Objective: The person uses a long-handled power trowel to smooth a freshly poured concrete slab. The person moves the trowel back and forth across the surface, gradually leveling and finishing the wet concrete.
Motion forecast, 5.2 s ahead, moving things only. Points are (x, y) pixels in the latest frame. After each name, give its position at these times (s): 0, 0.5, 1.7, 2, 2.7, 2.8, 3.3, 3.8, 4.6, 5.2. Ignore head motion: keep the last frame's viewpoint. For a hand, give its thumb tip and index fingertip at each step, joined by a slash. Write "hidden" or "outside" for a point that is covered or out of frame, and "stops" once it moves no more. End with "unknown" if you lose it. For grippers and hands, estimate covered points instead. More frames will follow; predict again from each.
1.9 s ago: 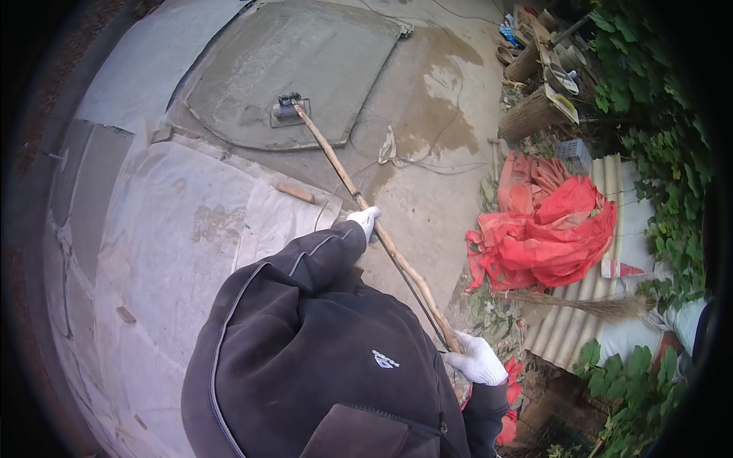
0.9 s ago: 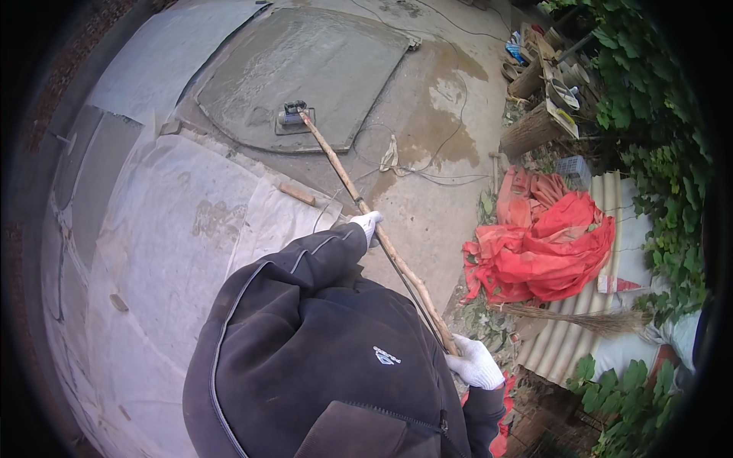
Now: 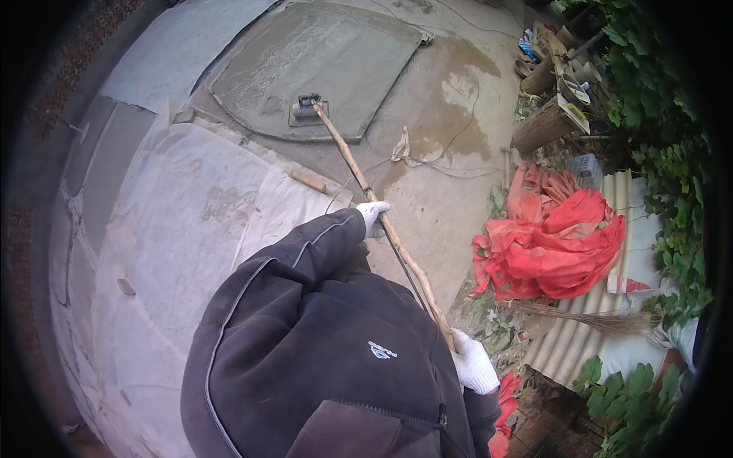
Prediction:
power trowel with long wooden handle: (360, 177) (360, 158) (361, 141) (369, 127) (373, 134) (370, 131) (392, 63) (426, 21) (426, 6) (446, 11)
left hand: (389, 204)/(385, 214) (372, 171)/(375, 182) (373, 173)/(373, 175) (374, 162)/(372, 163) (388, 170)/(389, 169) (388, 168)/(390, 168) (396, 90)/(396, 90) (426, 42)/(426, 44) (434, 31)/(437, 41) (340, 176)/(341, 184)
right hand: (445, 348)/(448, 331) (473, 344)/(473, 336) (479, 330)/(489, 336) (505, 289)/(515, 296) (523, 288)/(529, 296) (513, 295)/(518, 303) (442, 206)/(442, 211) (432, 63)/(431, 65) (422, 36)/(423, 38) (447, 32)/(450, 35)

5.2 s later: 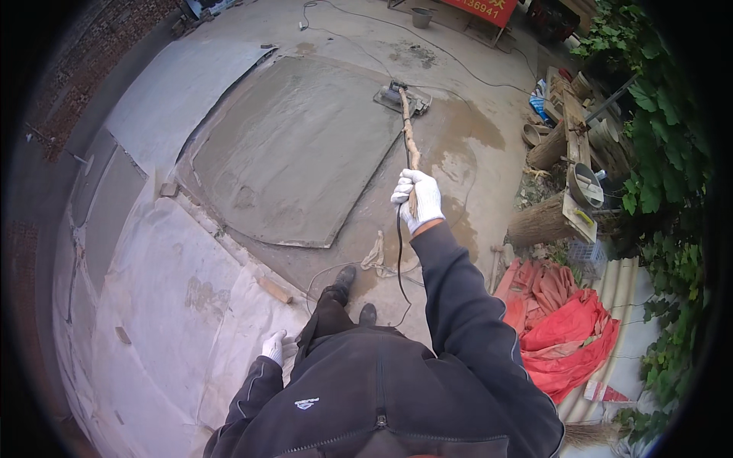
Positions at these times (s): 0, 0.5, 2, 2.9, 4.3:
power trowel with long wooden handle: (409, 132) (395, 149) (366, 176) (316, 204) (265, 232)
left hand: (283, 331)/(287, 332) (282, 378)/(284, 377) (301, 416)/(302, 415) (282, 412)/(283, 411) (255, 405)/(257, 403)
right hand: (406, 170)/(409, 176) (383, 188)/(389, 195) (384, 202)/(396, 214) (335, 227)/(351, 234) (283, 265)/(295, 276)

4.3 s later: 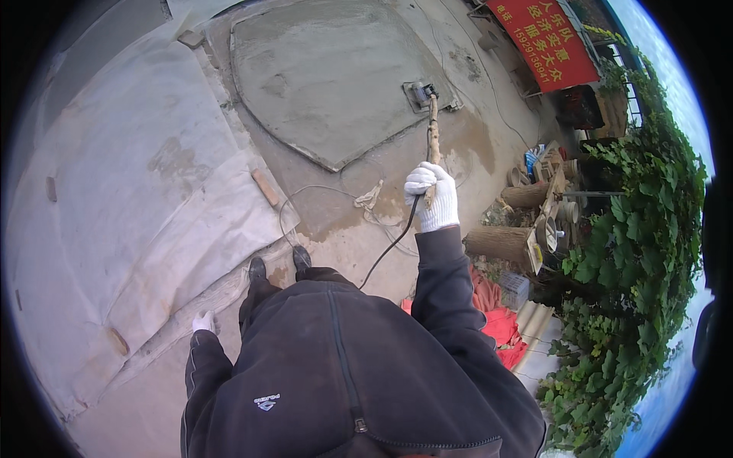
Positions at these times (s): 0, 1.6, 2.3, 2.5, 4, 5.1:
power trowel with long wooden handle: (433, 128) (408, 162) (408, 154) (408, 157) (347, 185) (333, 225)
left hand: (211, 311)/(210, 309) (202, 276)/(203, 275) (396, 168)/(402, 179) (399, 178)/(396, 183) (355, 212)/(348, 214) (334, 253)/(329, 254)
right hand: (427, 162)/(438, 177) (357, 205)/(363, 216) (357, 233)/(359, 240) (357, 244)/(358, 249) (289, 289)/(290, 287) (271, 338)/(275, 337)

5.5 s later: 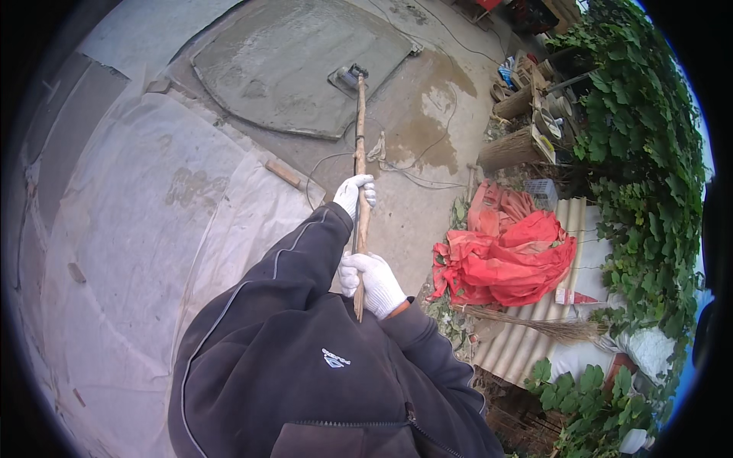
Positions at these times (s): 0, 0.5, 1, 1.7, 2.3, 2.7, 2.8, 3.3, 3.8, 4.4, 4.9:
power trowel with long wooden handle: (360, 142) (362, 153) (356, 155) (350, 155) (348, 178) (349, 188) (351, 190) (355, 198) (365, 208) (376, 216) (384, 224)
left hand: (371, 177)/(368, 180) (370, 188)/(366, 191) (362, 184)/(361, 186) (361, 184)/(359, 187) (357, 208)/(357, 210) (367, 216)/(366, 219) (369, 216)/(367, 220) (372, 229)/(370, 232) (382, 238)/(380, 244) (398, 256)/(396, 261) (408, 266)/(407, 271)
right hand: (347, 259)/(349, 257) (346, 274)/(348, 275) (337, 268)/(338, 268) (335, 275)/(337, 274) (335, 306)/(338, 304) (352, 317)/(353, 314) (355, 318)/(355, 316) (361, 333)/(362, 330) (379, 342)/(378, 339) (400, 356)/(399, 352) (412, 360)/(411, 355)

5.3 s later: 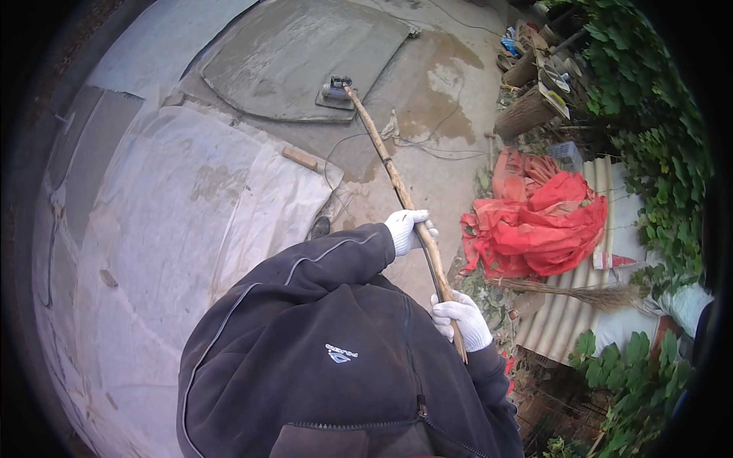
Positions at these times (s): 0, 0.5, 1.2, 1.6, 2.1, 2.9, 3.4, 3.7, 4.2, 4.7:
power trowel with long wooden handle: (388, 163) (397, 171) (379, 172) (375, 157) (365, 138) (356, 144) (353, 140) (351, 126) (366, 119) (389, 106)
left hand: (426, 213)/(426, 217) (433, 226)/(434, 232) (373, 183)/(368, 195) (373, 152)/(372, 160) (369, 155)/(367, 163) (354, 171)/(353, 179) (359, 160)/(358, 165) (362, 151)/(362, 157) (378, 139)/(382, 147) (392, 123)/(399, 129)
right hand: (438, 307)/(436, 303) (447, 317)/(444, 312) (431, 344)/(437, 342) (440, 347)/(450, 355) (433, 356)/(440, 371) (406, 369)/(411, 385) (436, 378)/(442, 383) (469, 354)/(477, 356) (523, 278)/(531, 280) (556, 224)/(562, 223)

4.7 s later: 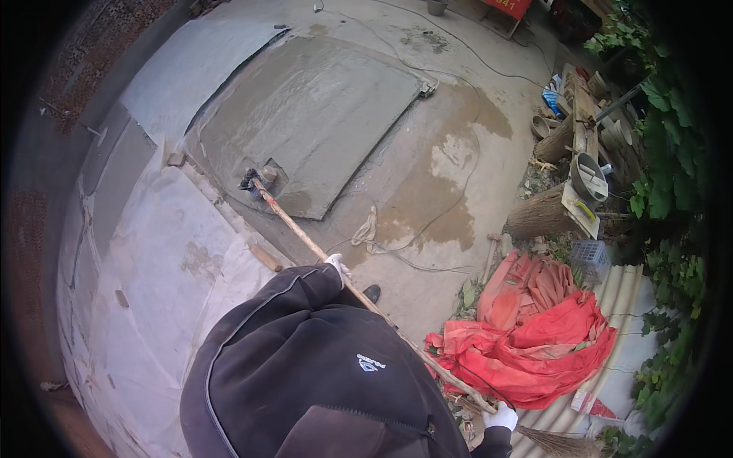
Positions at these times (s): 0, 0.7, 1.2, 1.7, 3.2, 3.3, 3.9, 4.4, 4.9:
power trowel with long wooden handle: (317, 250) (321, 214) (335, 203) (299, 200) (224, 130) (224, 132) (239, 145) (243, 153) (251, 157)
left hand: (335, 254)/(341, 263) (346, 221)/(345, 229) (360, 208)/(357, 216) (323, 204)/(320, 211) (254, 133)/(258, 134) (255, 136)/(259, 135) (268, 153)/(270, 155) (271, 160)/(274, 162) (279, 167)/(282, 168)
right hand: (485, 414)/(494, 413) (498, 387)/(507, 389) (528, 375)/(538, 372) (455, 334)/(469, 335) (280, 180)/(289, 181) (282, 182)/(290, 183) (322, 210)/(331, 212) (332, 221)/(342, 224) (359, 231)/(371, 233)

